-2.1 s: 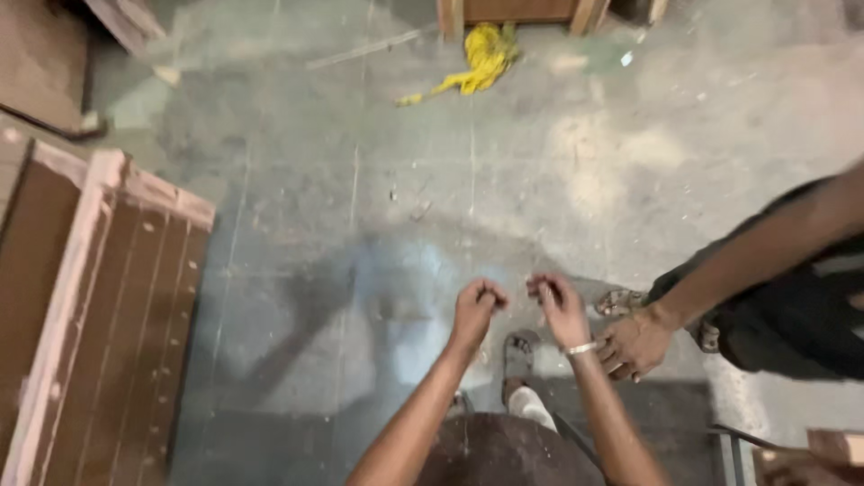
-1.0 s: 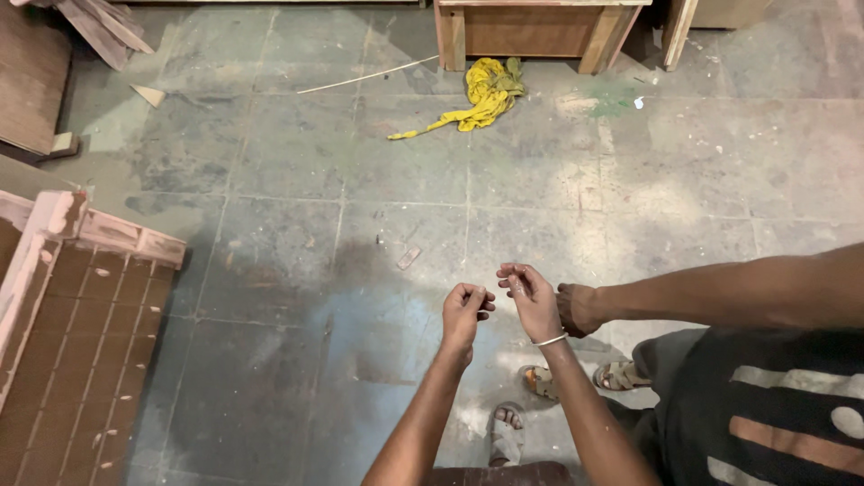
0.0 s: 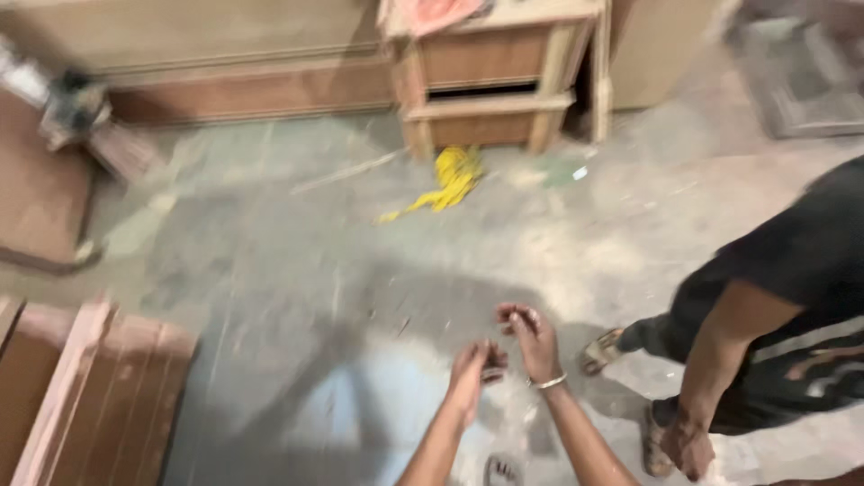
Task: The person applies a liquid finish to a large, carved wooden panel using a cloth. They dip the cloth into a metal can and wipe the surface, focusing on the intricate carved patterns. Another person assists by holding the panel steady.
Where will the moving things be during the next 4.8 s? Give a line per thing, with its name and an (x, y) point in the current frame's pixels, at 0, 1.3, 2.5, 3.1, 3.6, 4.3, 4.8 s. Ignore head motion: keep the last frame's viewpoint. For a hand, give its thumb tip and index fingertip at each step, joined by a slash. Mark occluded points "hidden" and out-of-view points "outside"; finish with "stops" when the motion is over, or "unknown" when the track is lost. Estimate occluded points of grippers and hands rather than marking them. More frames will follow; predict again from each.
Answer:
open metal can: hidden outside outside outside outside (674, 133) (673, 101)
left hand: (483, 341)/(495, 347) (650, 96)/(667, 118) (606, 41)/(587, 50) (639, 72)/(636, 63) (664, 121)/(683, 111) (629, 227)/(666, 237) (608, 217)/(639, 236)
right hand: (512, 315)/(503, 307) (735, 90)/(726, 86) (652, 18)/(645, 23) (633, 101)/(647, 102) (661, 140)/(657, 147) (620, 235)/(614, 240) (586, 237)/(578, 247)

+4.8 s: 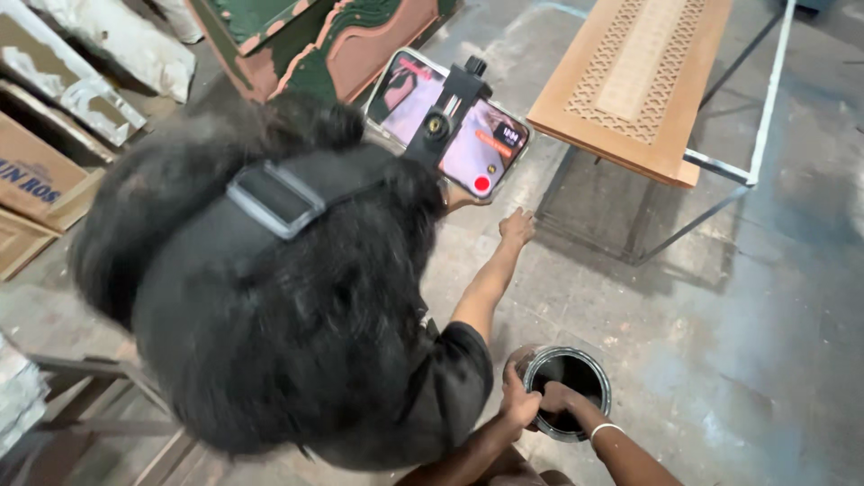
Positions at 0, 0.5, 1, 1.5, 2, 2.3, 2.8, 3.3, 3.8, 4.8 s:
open metal can: (562, 390) (538, 399) (572, 299) (615, 152) (627, 71) (613, 47) (594, 52) (598, 49) (599, 49) (587, 59)
brown striped cloth with leaf-print border: hidden hidden hidden hidden (596, 125) (592, 94) (580, 85) (580, 89) (580, 97) (567, 98)
left hand: (538, 396)/(511, 362) (528, 376)/(503, 343) (546, 321)/(514, 294) (576, 194)/(547, 176) (598, 125)/(571, 124) (593, 99)/(573, 100) (579, 99)/(556, 107) (577, 86)/(551, 101) (550, 82)/(547, 95) (550, 76)/(547, 86)
right hand: (533, 410)/(541, 408) (514, 415)/(525, 415) (546, 339)/(552, 331) (569, 204)/(573, 204) (596, 127)/(604, 125) (591, 95)/(604, 96) (587, 84)/(591, 85) (578, 78)/(579, 86) (577, 93)/(569, 93) (567, 94)/(570, 96)

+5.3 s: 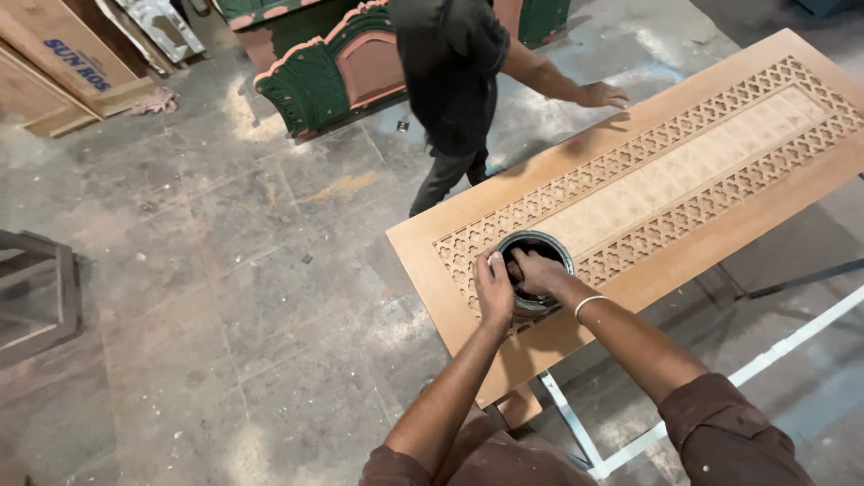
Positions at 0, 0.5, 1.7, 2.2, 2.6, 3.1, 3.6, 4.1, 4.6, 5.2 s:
open metal can: (531, 274) (524, 267) (561, 262) stops
brown striped cloth with leaf-print border: (516, 270) hidden (524, 271) (411, 433) outside outside outside outside outside outside
left hand: (495, 257)/(492, 251) (495, 255)/(484, 252) (472, 299)/(471, 290) (409, 428)/(393, 413) outside/(399, 483) outside outside outside outside outside
right hand: (517, 283)/(515, 257) (512, 274)/(504, 264) (535, 266)/(519, 246) (435, 437)/(422, 410) outside/(435, 484) outside outside outside outside outside

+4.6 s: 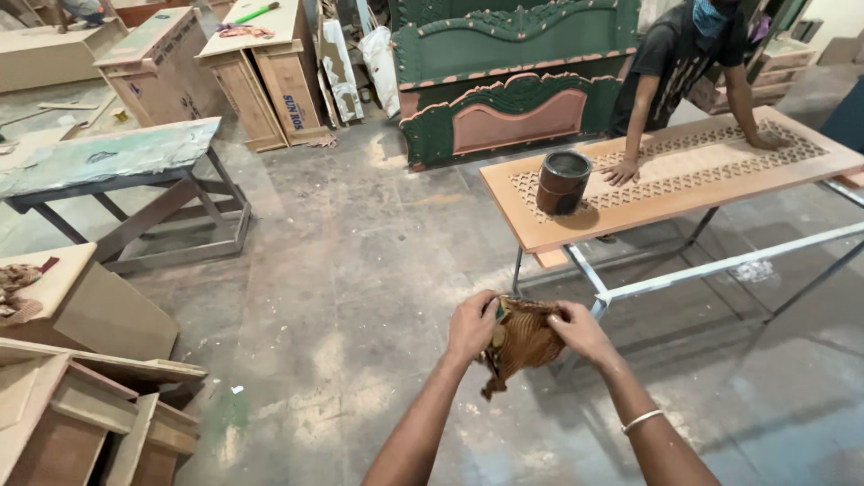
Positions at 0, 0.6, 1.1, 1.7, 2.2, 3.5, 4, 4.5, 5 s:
brown striped cloth with leaf-print border: (520, 340) (522, 374) (493, 379) (501, 370) (512, 389) (566, 372) (565, 352) (552, 364) (517, 341)
left hand: (496, 301)/(497, 297) (488, 307)/(491, 295) (446, 268)/(450, 272) (391, 261)/(408, 256) (412, 288)/(415, 286) (530, 346)/(528, 350) (548, 336)/(547, 334) (529, 342)/(522, 347) (508, 320)/(498, 315)
right hand: (548, 317)/(542, 314) (555, 352)/(553, 338) (601, 400)/(589, 402) (628, 368)/(617, 357) (602, 387)/(591, 374) (601, 340)/(579, 347) (600, 330)/(580, 337) (553, 336)/(555, 327) (533, 325)/(521, 327)

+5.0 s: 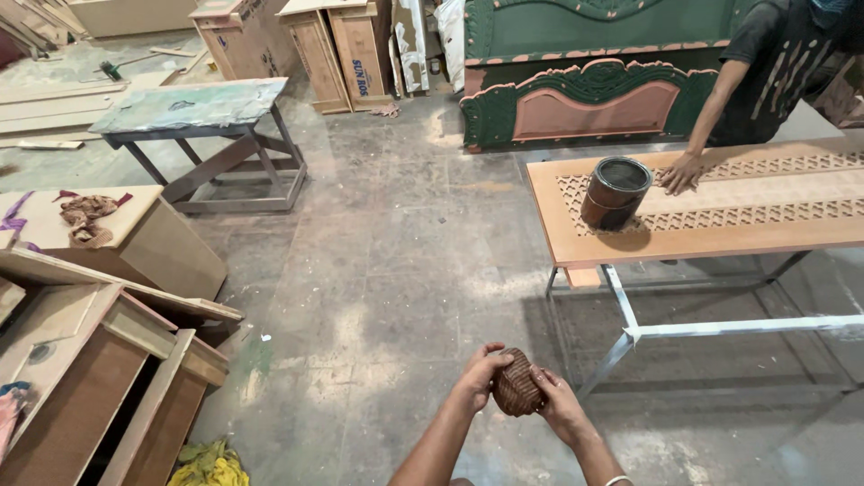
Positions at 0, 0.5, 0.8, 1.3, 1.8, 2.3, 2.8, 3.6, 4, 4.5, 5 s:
brown striped cloth with leaf-print border: (516, 382) (508, 376) (497, 362) (475, 324) (449, 298) (443, 286) (484, 256) (505, 266) (488, 248) (476, 223) (530, 215)
left hand: (509, 358)/(502, 347) (499, 358)/(490, 346) (484, 353)/(477, 349) (457, 330)/(455, 335) (422, 306)/(421, 304) (433, 279)/(441, 285) (471, 267)/(460, 272) (492, 244)/(478, 242) (476, 225)/(471, 227) (466, 221)/(463, 228) (515, 215)/(519, 222)
right hand: (534, 370)/(524, 366) (524, 362)/(511, 361) (506, 345)/(497, 347) (479, 319)/(477, 313) (455, 294)/(454, 286) (446, 273)/(448, 267) (493, 249)/(483, 249) (506, 240)/(494, 249) (489, 226)/(484, 223) (478, 214)/(480, 208) (527, 215)/(539, 206)

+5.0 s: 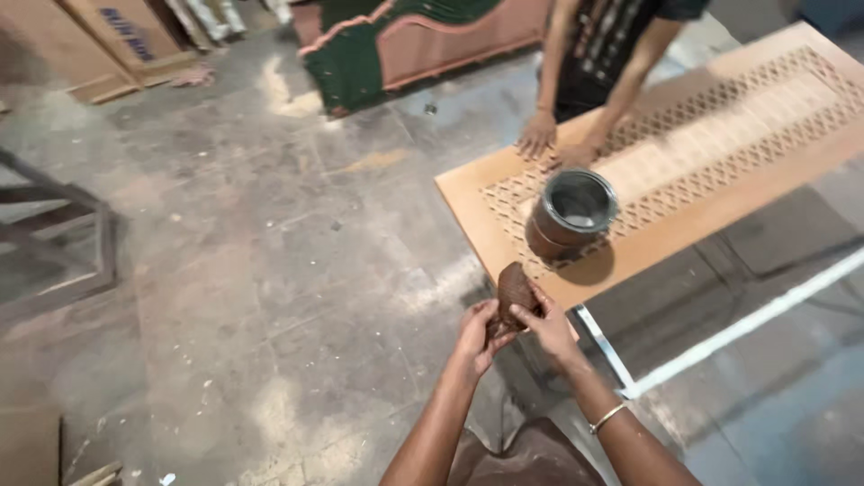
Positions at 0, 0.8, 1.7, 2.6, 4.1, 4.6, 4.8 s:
open metal can: (570, 213) (570, 213) (547, 243) (544, 248) (634, 247) stops
brown striped cloth with leaf-print border: (514, 297) (557, 244) hidden (556, 234) (595, 218) (689, 355) (675, 398)
left hand: (496, 303)/(497, 301) (531, 212)/(527, 205) (525, 222)/(499, 216) (527, 228)/(508, 222) (529, 267)/(525, 269) (593, 325)/(596, 332) (625, 350)/(630, 357)
right hand: (516, 306)/(521, 280) (564, 252)/(557, 244) (534, 247)/(537, 240) (554, 229)/(544, 220) (615, 209)/(595, 201) (712, 346)/(690, 334) (679, 386)/(681, 378)

